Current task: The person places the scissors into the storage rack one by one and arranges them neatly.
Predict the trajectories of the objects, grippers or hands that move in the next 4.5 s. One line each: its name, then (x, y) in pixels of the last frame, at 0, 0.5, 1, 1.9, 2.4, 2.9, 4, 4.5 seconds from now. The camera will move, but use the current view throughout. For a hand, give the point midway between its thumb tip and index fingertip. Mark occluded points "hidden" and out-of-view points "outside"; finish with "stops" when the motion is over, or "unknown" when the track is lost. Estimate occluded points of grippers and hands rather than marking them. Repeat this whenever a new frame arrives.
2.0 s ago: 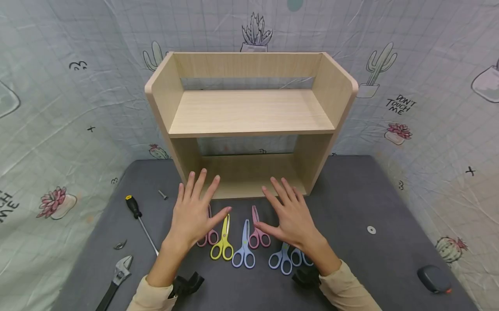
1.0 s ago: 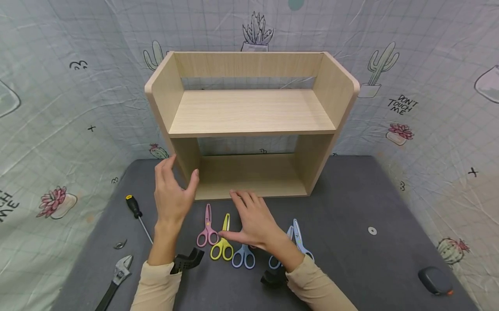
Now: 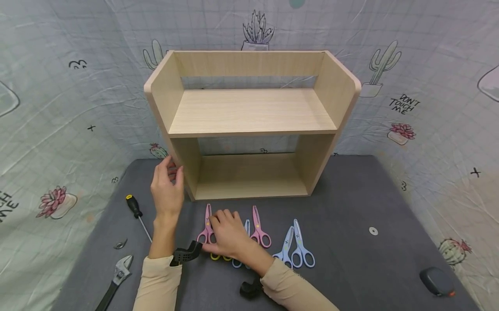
pink scissors: (208, 227) (208, 227) (210, 225) (209, 226) (208, 222) (207, 213) (204, 173) (198, 141)
right hand: (204, 233) (205, 240) (206, 239) (206, 239) (206, 233) (204, 224) (201, 187) (197, 156)

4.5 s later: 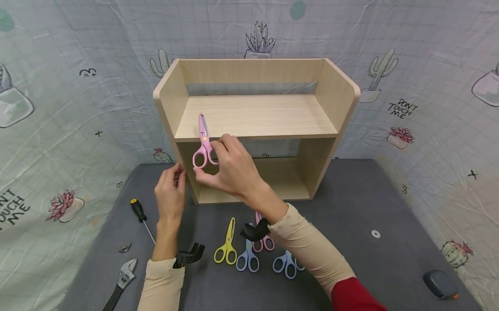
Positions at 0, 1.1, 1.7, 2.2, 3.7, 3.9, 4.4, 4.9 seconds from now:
pink scissors: (205, 144) (197, 123) (190, 119) stops
right hand: (203, 159) (196, 132) (185, 131) (186, 130) (194, 150) (198, 163) (205, 193) (212, 217)

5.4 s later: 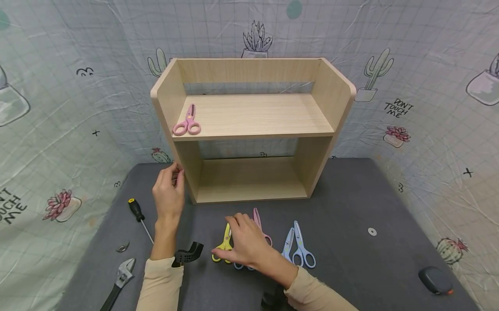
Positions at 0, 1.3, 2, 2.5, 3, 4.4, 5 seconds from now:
yellow scissors: (225, 243) (224, 238) (225, 235) (225, 233) (224, 226) (223, 208) (222, 190)
right hand: (218, 236) (220, 248) (223, 249) (223, 245) (222, 238) (221, 222) (219, 205)

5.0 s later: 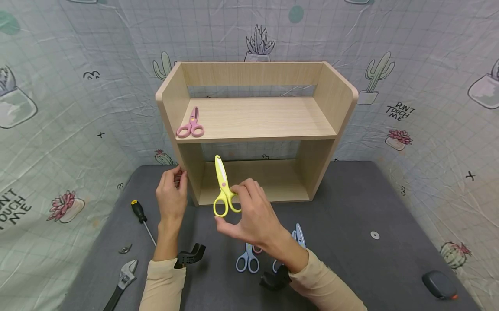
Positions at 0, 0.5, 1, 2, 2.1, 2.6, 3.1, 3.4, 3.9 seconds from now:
yellow scissors: (225, 191) (225, 170) (228, 143) (222, 121) (222, 121) (219, 122) stops
right hand: (222, 206) (222, 186) (225, 157) (220, 132) (219, 132) (215, 131) stops

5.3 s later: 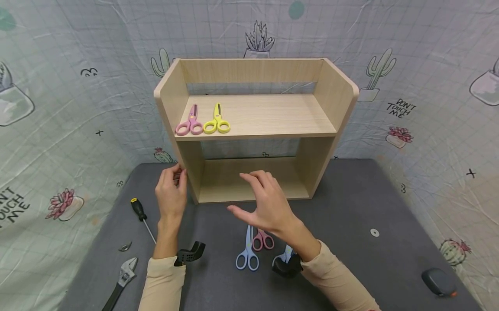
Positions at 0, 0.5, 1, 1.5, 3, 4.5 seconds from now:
right hand: (233, 193) (238, 220) (241, 249) (242, 260) stops

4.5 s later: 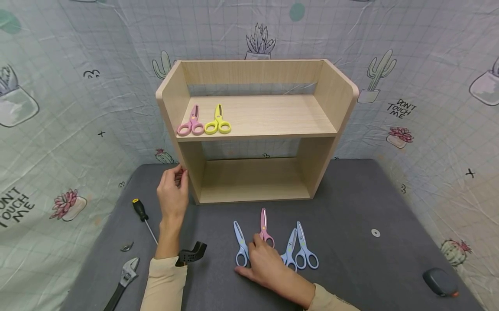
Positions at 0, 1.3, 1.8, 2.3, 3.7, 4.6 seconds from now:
blue scissors: (243, 246) (243, 231) (245, 215) (247, 197) (247, 120) (245, 122)
right hand: (241, 261) (240, 242) (242, 227) (244, 211) (242, 130) (241, 129)

